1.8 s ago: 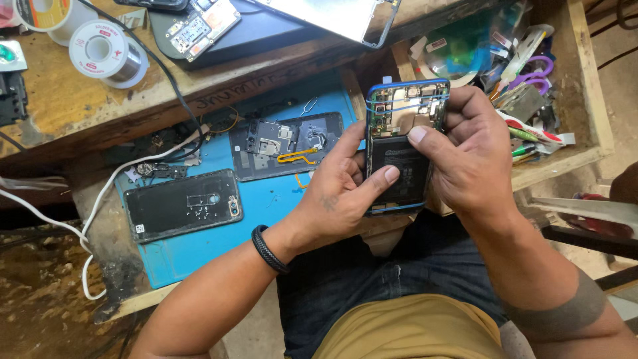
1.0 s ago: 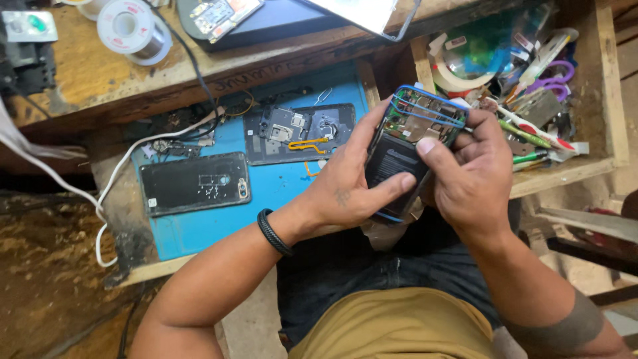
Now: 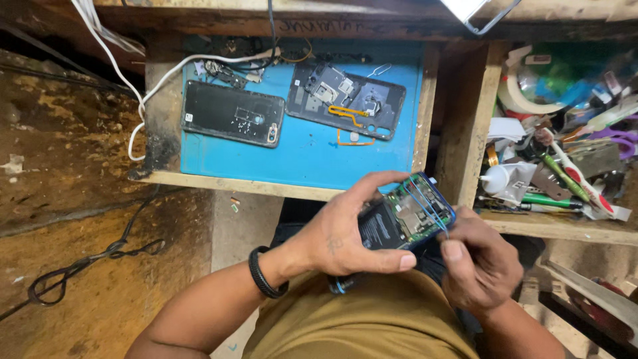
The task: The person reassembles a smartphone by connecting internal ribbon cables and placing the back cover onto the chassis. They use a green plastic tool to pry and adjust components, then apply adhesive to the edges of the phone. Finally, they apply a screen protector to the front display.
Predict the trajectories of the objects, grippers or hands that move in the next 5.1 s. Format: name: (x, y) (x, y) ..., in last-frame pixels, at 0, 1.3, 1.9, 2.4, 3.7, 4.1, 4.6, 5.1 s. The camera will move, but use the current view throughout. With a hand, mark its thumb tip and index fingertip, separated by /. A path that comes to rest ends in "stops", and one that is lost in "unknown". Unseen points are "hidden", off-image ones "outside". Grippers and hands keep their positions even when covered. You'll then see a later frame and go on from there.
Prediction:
opened blue smartphone: (392, 227) (318, 167) stops
orange ribbon cable: (347, 113) (347, 113) (347, 113) (358, 126) (365, 130) (368, 130) (372, 125) (367, 126)
left hand: (405, 266)/(406, 178) (337, 212)/(353, 146) (337, 162)/(334, 143) (343, 131)/(340, 129) (348, 134)/(348, 130) (350, 133)/(351, 128) (351, 133)/(351, 125) (344, 138)/(350, 130)
right hand: (453, 245)/(452, 238) (404, 152)/(406, 140) (395, 151)/(393, 138) (398, 157)/(387, 143) (398, 152)/(398, 139) stops

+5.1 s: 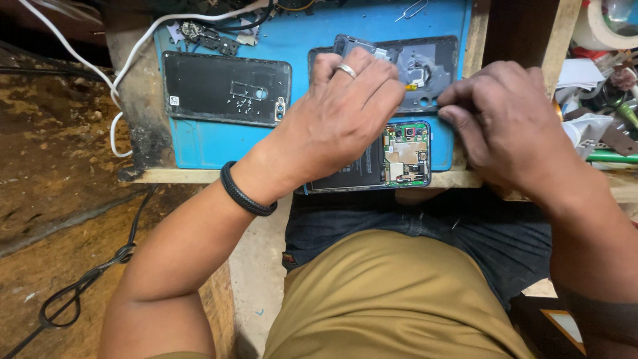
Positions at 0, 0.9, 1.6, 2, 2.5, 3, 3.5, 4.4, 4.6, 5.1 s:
orange ribbon cable: (409, 88) (383, 96) (374, 97) (377, 96) (374, 101) (367, 107) stops
left hand: (380, 107)/(388, 96) (362, 143)/(380, 129) (378, 147)/(380, 134) (373, 147)/(383, 133) (365, 144)/(376, 124) (371, 150)/(383, 125) (369, 150)/(382, 126) (363, 152)/(375, 128) stops
right hand: (443, 114)/(447, 101) (430, 122)/(425, 106) (416, 156)/(399, 136) (431, 160)/(397, 141) (425, 159)/(390, 138) (408, 148)/(393, 132) (423, 164)/(392, 136) (426, 164)/(388, 139) (421, 163)/(390, 133) (425, 173)/(389, 135)

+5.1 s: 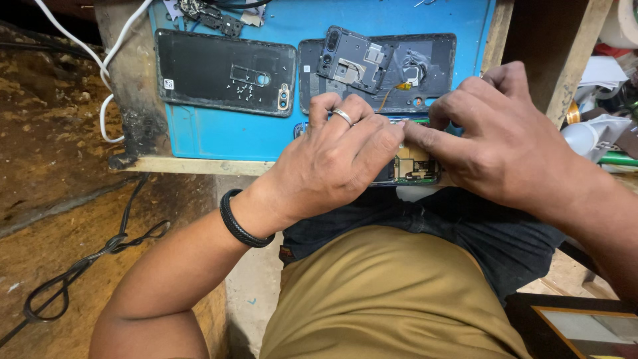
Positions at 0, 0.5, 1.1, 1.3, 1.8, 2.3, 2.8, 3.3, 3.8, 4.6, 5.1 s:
opened blue smartphone: (384, 170) (384, 169) (373, 162) (373, 162) (373, 162) (373, 162) (369, 150) stops
orange ribbon cable: (385, 101) (384, 100) (379, 113) stops
dark motherboard cover plate: (355, 60) (355, 60) (356, 67) (358, 67) (361, 70) (432, 55) (449, 137) (423, 155) (419, 155) stops
left hand: (379, 145)/(393, 127) (380, 149)/(398, 123) (341, 94)/(329, 41) (349, 91)/(334, 22) (352, 96)/(338, 37) (371, 144)/(366, 119) (389, 193)/(396, 163) (391, 194)/(391, 166) (389, 194)/(391, 168) (385, 189)/(405, 161) (389, 188)/(405, 161)
right hand: (440, 172)/(406, 131) (438, 165)/(402, 128) (466, 119)/(463, 94) (478, 116)/(490, 84) (376, 59)/(380, 39) (470, 60)/(471, 48) (477, 150)/(477, 139) (449, 167)/(451, 165) (446, 167)/(448, 166) (437, 166)/(447, 169) (437, 168)/(451, 162)

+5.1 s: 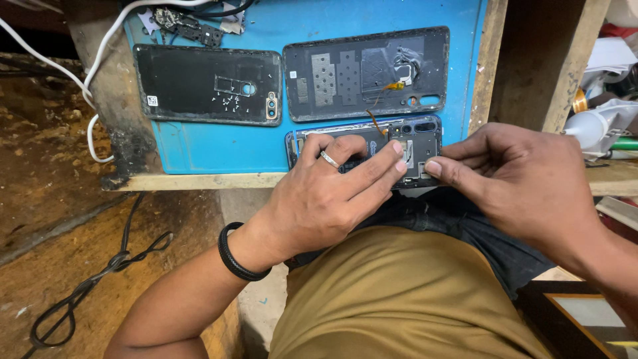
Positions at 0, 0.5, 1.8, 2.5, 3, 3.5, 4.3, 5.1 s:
green screwdriver: hidden hidden hidden outside outside outside hidden (459, 154)
left hand: (384, 193)/(400, 164) (384, 190)/(399, 164) (387, 184)/(403, 172) (396, 194)/(405, 160) (404, 183)/(406, 158) (413, 174)/(415, 149) (409, 177)/(416, 141) (409, 176)/(417, 143)
right hand: (435, 167)/(451, 159) (440, 162)/(442, 138) (452, 160)/(425, 119) outside outside outside (456, 174)/(488, 154) (453, 159)/(494, 124)

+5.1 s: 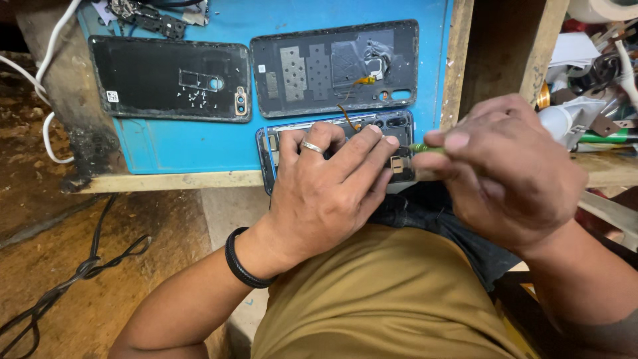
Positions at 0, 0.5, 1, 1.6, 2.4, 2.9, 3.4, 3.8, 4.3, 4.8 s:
opened blue smartphone: (336, 153) (339, 152) (336, 152) (335, 153) (334, 152) (334, 152) (331, 152) (332, 152) (329, 152) (323, 157)
green screwdriver: (431, 149) (502, 162) (449, 194) (443, 188) (440, 190) (459, 185) (416, 203) (404, 190) (406, 193) (434, 165)
left hand: (385, 173)/(391, 139) (386, 171)/(393, 138) (385, 171)/(391, 139) (378, 175)/(390, 140) (373, 180)/(389, 141) (364, 188)/(389, 144) (354, 191)/(385, 141) (353, 190)/(386, 140) (361, 186)/(381, 123) (358, 188)/(369, 109)
right hand: (425, 154)/(460, 118) (456, 168)/(546, 131) (447, 202)/(476, 196) (443, 202)/(466, 173) (430, 200)/(454, 173) (420, 189)/(483, 159) (419, 227)/(424, 206) (404, 215)/(432, 201) (405, 207)/(417, 196) (400, 170)/(464, 132)

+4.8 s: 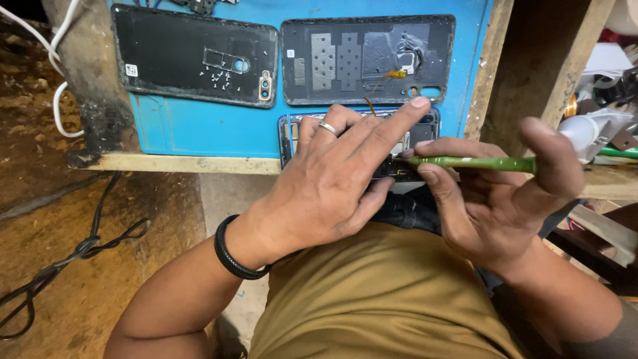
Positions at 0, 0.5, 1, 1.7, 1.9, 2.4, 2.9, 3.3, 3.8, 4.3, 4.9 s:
green screwdriver: (473, 163) (441, 180) (435, 173) (552, 125) (546, 127) (530, 148) (513, 173) (487, 163) (476, 166) (478, 165) (561, 134)
left hand: (388, 182)/(420, 97) (388, 179)/(422, 96) (387, 183)/(411, 92) (392, 183)/(425, 120) (393, 181)/(415, 140) (395, 181)/(418, 140) (391, 182)/(416, 140) (393, 183)/(417, 142) (397, 183)/(428, 126) (398, 184)/(430, 120) (397, 183)/(428, 120)
right hand: (432, 167)/(521, 128) (425, 183)/(469, 166) (422, 186)/(448, 155) (475, 143)/(572, 99) (490, 144)/(611, 100) (472, 151)/(568, 115) (473, 170)/(528, 147) (472, 171)/(517, 152) (462, 176)/(507, 151) (457, 171)/(510, 150) (489, 140)/(551, 98)

